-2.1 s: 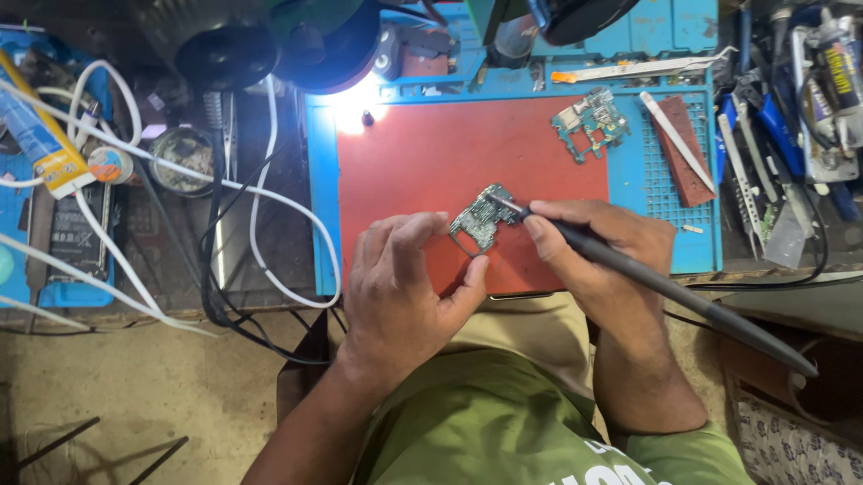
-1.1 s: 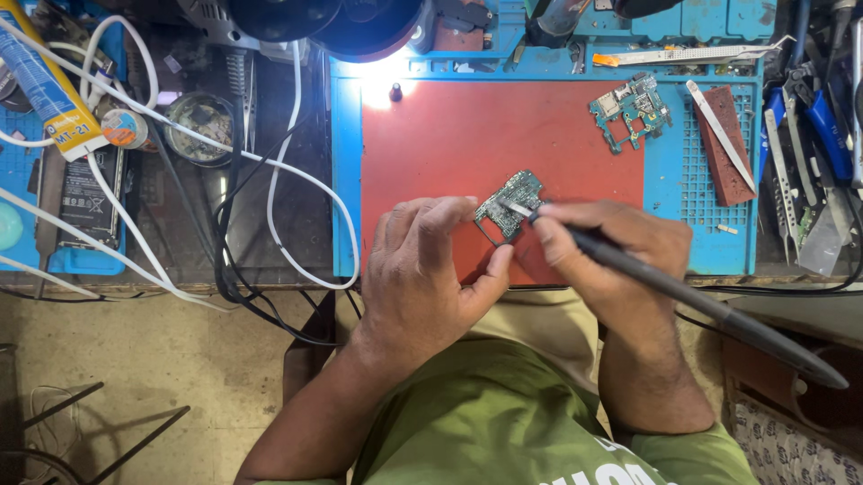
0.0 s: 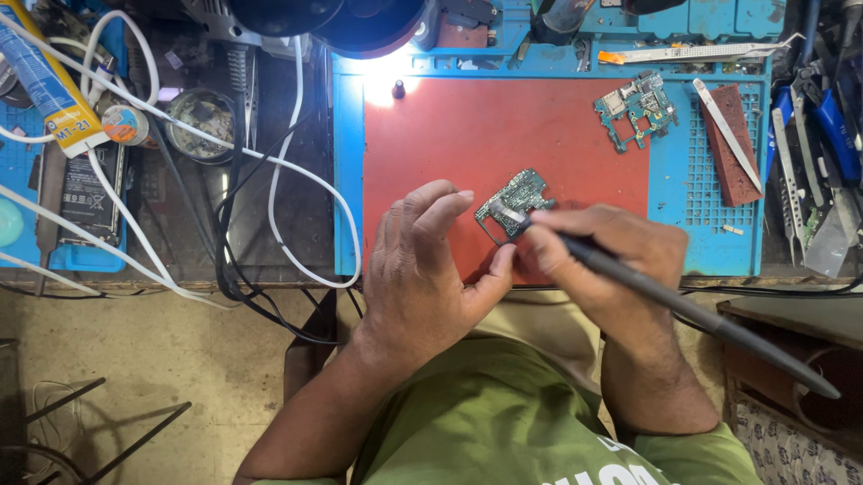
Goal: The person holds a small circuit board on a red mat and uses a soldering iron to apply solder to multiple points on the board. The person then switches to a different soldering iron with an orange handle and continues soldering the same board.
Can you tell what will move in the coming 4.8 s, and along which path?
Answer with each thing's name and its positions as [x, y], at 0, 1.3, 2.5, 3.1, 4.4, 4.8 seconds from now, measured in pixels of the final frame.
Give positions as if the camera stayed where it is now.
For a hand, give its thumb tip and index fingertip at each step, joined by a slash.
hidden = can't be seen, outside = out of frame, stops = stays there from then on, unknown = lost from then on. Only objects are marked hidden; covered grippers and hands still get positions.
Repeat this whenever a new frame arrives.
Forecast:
black-handled soldering iron: [634, 279] [638, 284] [650, 282] [651, 283] [658, 288] [687, 265]
left hand: [504, 251]/[461, 193] [503, 252]/[459, 191] [503, 251]/[458, 191] [504, 250]/[459, 191] [504, 251]/[460, 191] [517, 252]/[463, 171]
right hand: [539, 224]/[550, 205] [532, 236]/[542, 215] [542, 230]/[550, 211] [546, 228]/[554, 211] [551, 232]/[558, 218] [617, 218]/[606, 217]

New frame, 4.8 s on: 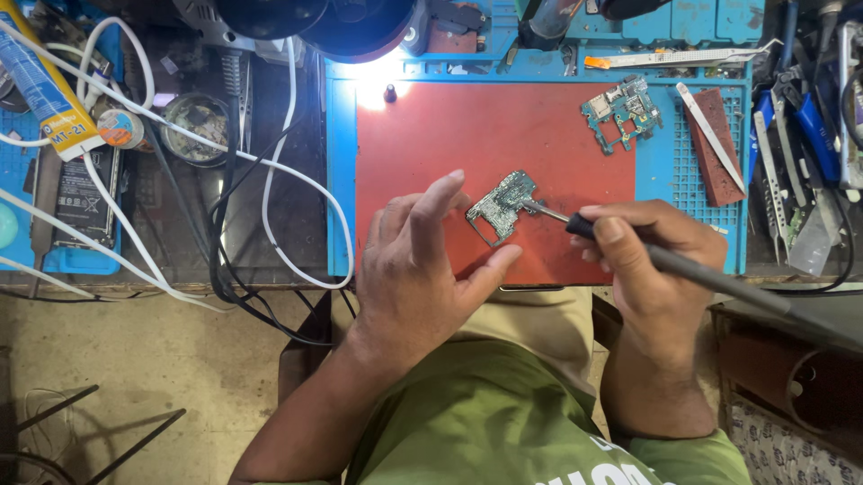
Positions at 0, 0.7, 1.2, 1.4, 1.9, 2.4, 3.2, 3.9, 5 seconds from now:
black-handled soldering iron: [674, 264] [667, 257] [649, 267] [651, 261] [650, 260] [657, 252] [660, 251] [646, 256] [649, 246]
left hand: [509, 253]/[454, 173] [480, 232]/[458, 122] [492, 240]/[454, 160] [483, 232]/[455, 162] [483, 229]/[463, 168] [486, 230]/[468, 206] [483, 231]/[470, 225] stops
right hand: [606, 219]/[596, 218] [576, 228]/[590, 201] [550, 229]/[553, 209] [555, 227]/[558, 206] [555, 226]/[560, 205] [557, 224]/[562, 202] [555, 225]/[561, 200] [552, 225]/[557, 199] [547, 222]/[553, 197]

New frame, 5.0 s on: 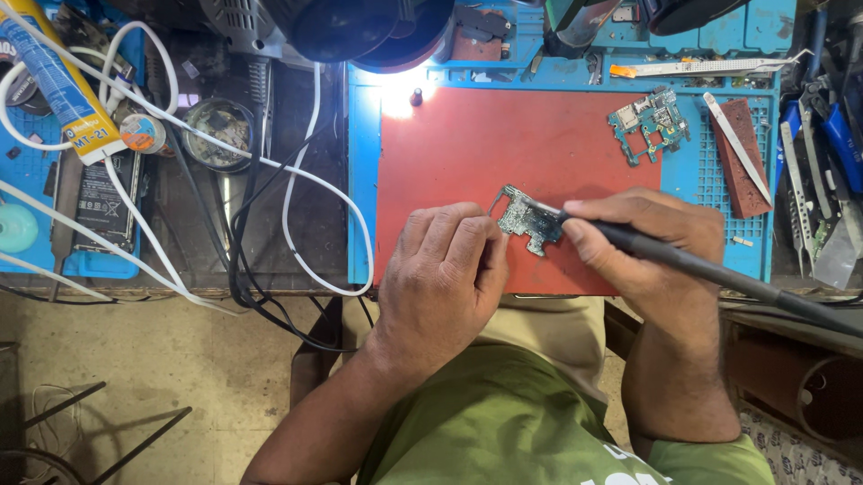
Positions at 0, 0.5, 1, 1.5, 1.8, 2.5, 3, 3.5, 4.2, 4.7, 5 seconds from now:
black-handled soldering iron: [672, 257] [669, 258] [666, 257] [668, 256] [668, 255] [664, 249] [664, 241] [660, 243] [656, 241] [655, 241] [681, 247]
right hand: [566, 231]/[572, 206] [565, 229]/[572, 201] [564, 230]/[569, 201] [565, 228]/[570, 199] [565, 224]/[572, 197] [565, 222]/[573, 193] [564, 215]/[570, 190] [563, 213]/[569, 188] [554, 215]/[561, 187] [556, 216]/[561, 187] [585, 219]/[592, 195]

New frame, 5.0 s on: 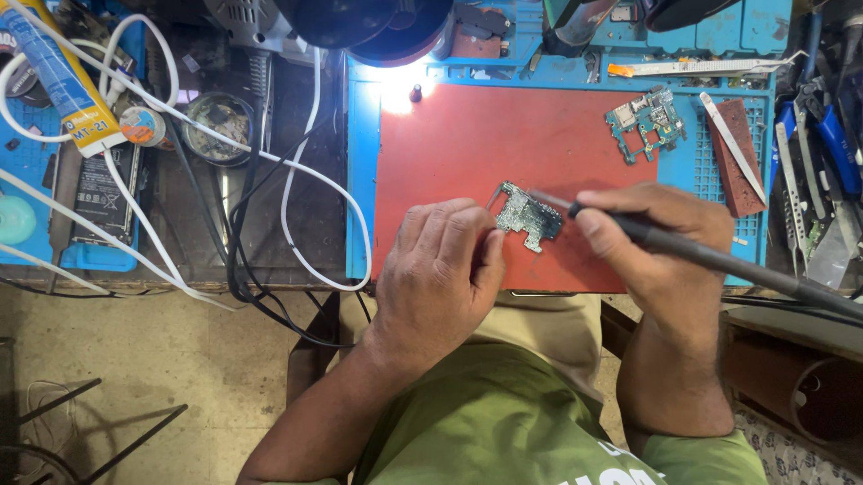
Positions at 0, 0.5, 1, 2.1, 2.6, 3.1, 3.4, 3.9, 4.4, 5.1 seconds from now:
black-handled soldering iron: [677, 245] [668, 268] [665, 279] [665, 267] [658, 273] [656, 273] [661, 263] [654, 266] [649, 270] [659, 263]
right hand: [582, 217]/[589, 194] [567, 242]/[570, 218] [564, 248]/[568, 222] [559, 240]/[564, 215] [562, 241]/[563, 217] [557, 238]/[560, 212] [555, 239]/[558, 213] [549, 248]/[553, 219] [549, 246]/[552, 219] [556, 241]/[559, 214]

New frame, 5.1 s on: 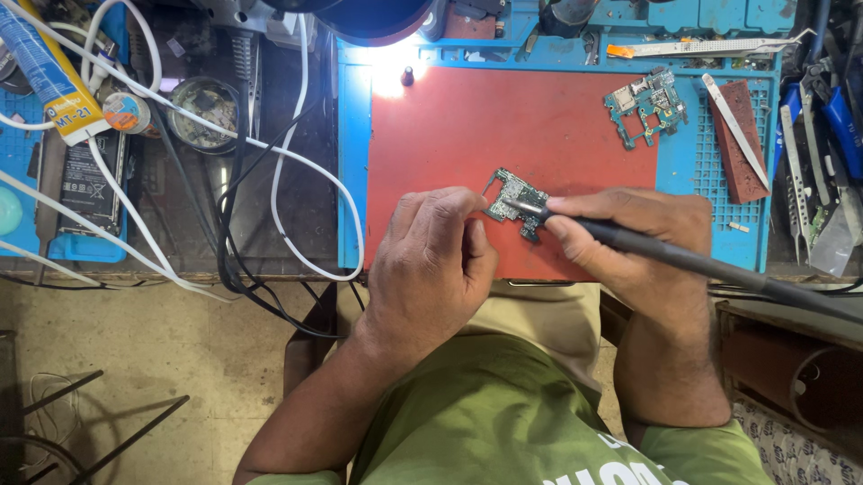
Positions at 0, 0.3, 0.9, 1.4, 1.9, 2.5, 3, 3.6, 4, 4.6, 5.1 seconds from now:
small dark green circuit board: [518, 203] [521, 204] [512, 203] [509, 198] [509, 199] [507, 197] [496, 187] [488, 183] stops
black-handled soldering iron: [658, 251] [711, 231] [681, 259] [668, 260] [659, 260] [662, 261] [816, 236] outside outside outside outside
left hand: [477, 225]/[476, 201] [479, 225]/[476, 202] [486, 234]/[490, 143] [490, 242]/[473, 140] [504, 249]/[475, 138] [498, 246]/[470, 137] [479, 233]/[447, 136] [474, 229]/[439, 132] stops
right hand: [553, 229]/[557, 201] [639, 191]/[635, 192] [596, 225]/[600, 204] [578, 213]/[585, 196] [564, 215]/[573, 199] [564, 216]/[569, 195] [751, 172]/[760, 156] outside outside outside outside

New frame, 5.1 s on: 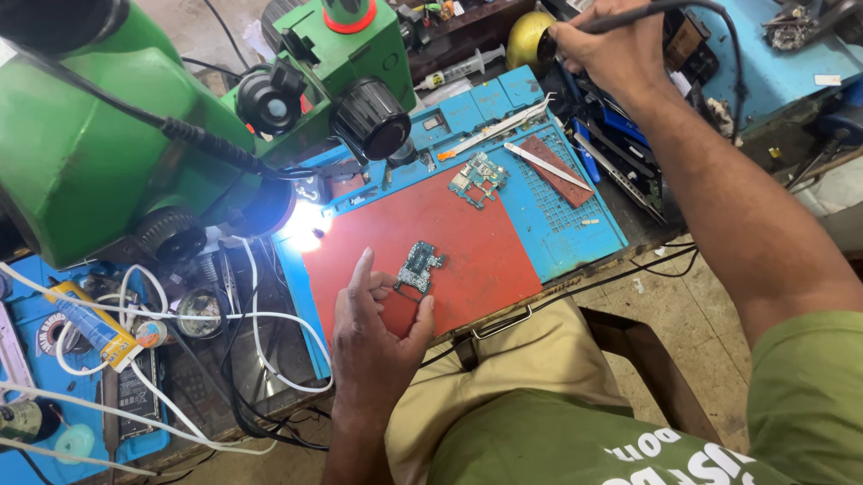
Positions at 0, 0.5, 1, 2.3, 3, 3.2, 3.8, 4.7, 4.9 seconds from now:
black-handled soldering iron: [607, 23] [606, 17] [618, 24] [706, 215] [693, 180] [721, 54] hidden hidden hidden
right hand: [556, 30]/[561, 31] [553, 36]/[557, 32] [567, 28]/[574, 33] [667, 224]/[705, 213] [638, 165]/[646, 152] [675, 33]/[653, 39] [593, 11]/[603, 15] [568, 9]/[597, 3] [558, 17]/[577, 7]

